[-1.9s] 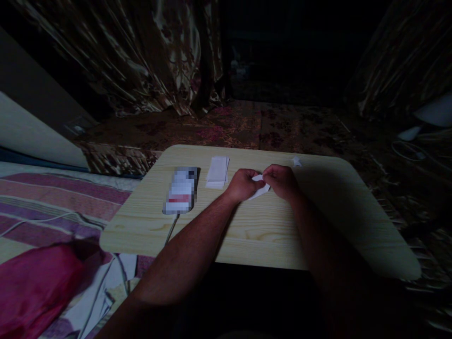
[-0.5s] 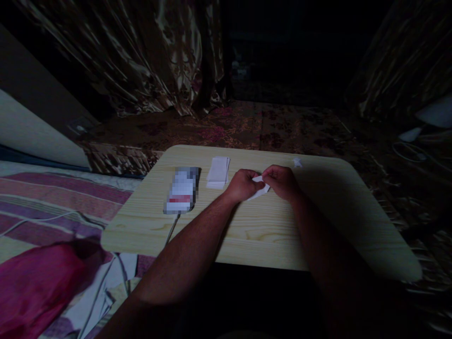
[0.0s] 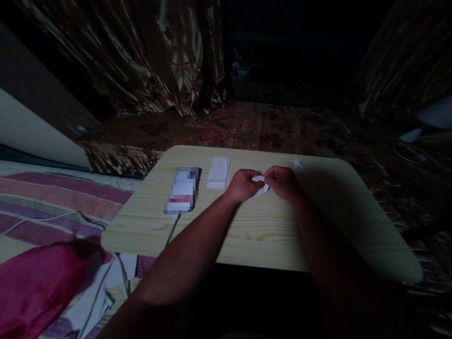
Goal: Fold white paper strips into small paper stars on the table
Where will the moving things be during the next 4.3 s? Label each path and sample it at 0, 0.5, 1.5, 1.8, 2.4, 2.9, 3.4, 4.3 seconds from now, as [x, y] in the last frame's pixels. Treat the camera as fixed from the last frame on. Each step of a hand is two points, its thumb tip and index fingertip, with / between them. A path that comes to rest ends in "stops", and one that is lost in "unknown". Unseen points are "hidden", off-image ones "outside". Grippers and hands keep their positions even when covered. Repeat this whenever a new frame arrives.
white folded paper: [261, 186] [260, 181] [259, 179] [260, 179] [257, 178] [258, 180] [257, 179] [260, 169]
left hand: [264, 184]/[261, 184] [262, 180]/[258, 182] [261, 178]/[257, 179] [262, 178]/[257, 179] [261, 174]/[256, 175] [258, 170]/[257, 169] [261, 172]/[256, 170] [254, 174]/[252, 161]

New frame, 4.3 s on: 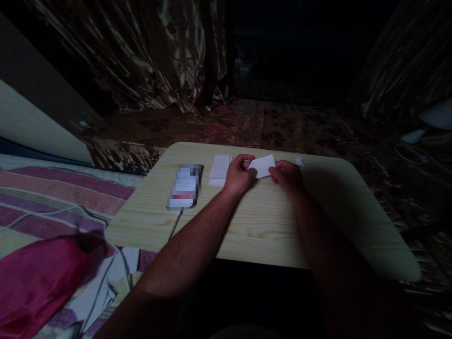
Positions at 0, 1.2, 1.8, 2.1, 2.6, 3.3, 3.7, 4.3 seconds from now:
white folded paper: [262, 167] [262, 165] [262, 175] [262, 170] [263, 181] stops
left hand: [256, 172]/[254, 159] [257, 166]/[256, 165] [263, 171]/[263, 164] [259, 166]/[258, 163] [262, 175]/[264, 172] [266, 178]/[269, 173] stops
right hand: [269, 169]/[272, 172] [274, 165]/[273, 167] [265, 171]/[268, 164] [269, 171]/[268, 167] [271, 188]/[267, 181] [271, 175]/[273, 176] [269, 174]/[273, 175] [268, 172]/[272, 175]

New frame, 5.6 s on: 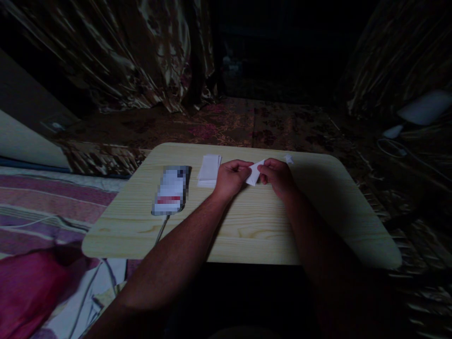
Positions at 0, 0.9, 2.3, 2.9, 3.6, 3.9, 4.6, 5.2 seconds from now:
right hand: [258, 167]/[262, 172] [262, 164]/[265, 165] [257, 167]/[258, 171] [259, 165]/[265, 170] [268, 158]/[268, 164] [261, 162]/[262, 168] [258, 167]/[260, 174] [256, 170]/[258, 176]

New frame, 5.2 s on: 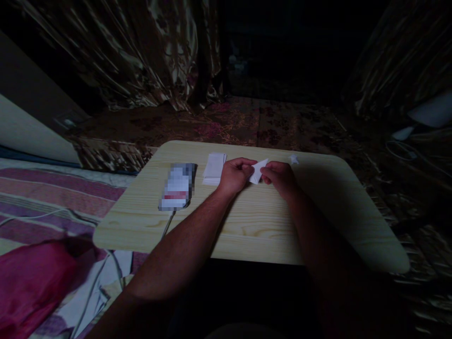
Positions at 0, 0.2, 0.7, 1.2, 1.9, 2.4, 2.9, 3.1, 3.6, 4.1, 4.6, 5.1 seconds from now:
right hand: [262, 169]/[263, 175] [260, 171]/[262, 177] [259, 173]/[261, 178] [258, 173]/[260, 179] [256, 175]/[259, 182] [255, 175]/[259, 181] [255, 177]/[258, 181] [256, 175]/[258, 179] [259, 175]/[260, 178] [262, 173]/[262, 174] [263, 170]/[264, 170] [266, 167]/[266, 166]

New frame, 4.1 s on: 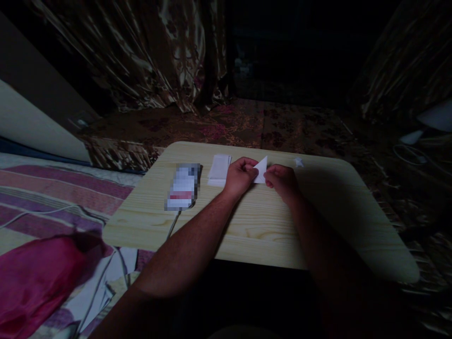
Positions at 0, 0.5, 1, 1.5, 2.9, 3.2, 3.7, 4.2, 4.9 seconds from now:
right hand: [266, 175]/[266, 176] [268, 173]/[268, 172] [271, 169]/[270, 169] [272, 168]/[272, 168] [273, 166]/[272, 166] [273, 166]/[273, 167] [269, 171]/[269, 171] [268, 172]/[268, 172] [264, 178]/[264, 178]

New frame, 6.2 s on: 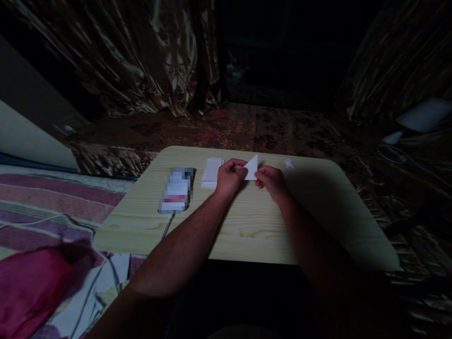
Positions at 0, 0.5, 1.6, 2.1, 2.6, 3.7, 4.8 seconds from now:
white folded paper: [251, 169] [253, 173] [250, 179] stops
right hand: [256, 173]/[256, 176] [257, 173]/[258, 176] [257, 176]/[252, 175] [255, 175]/[257, 166] [253, 173]/[254, 173] stops

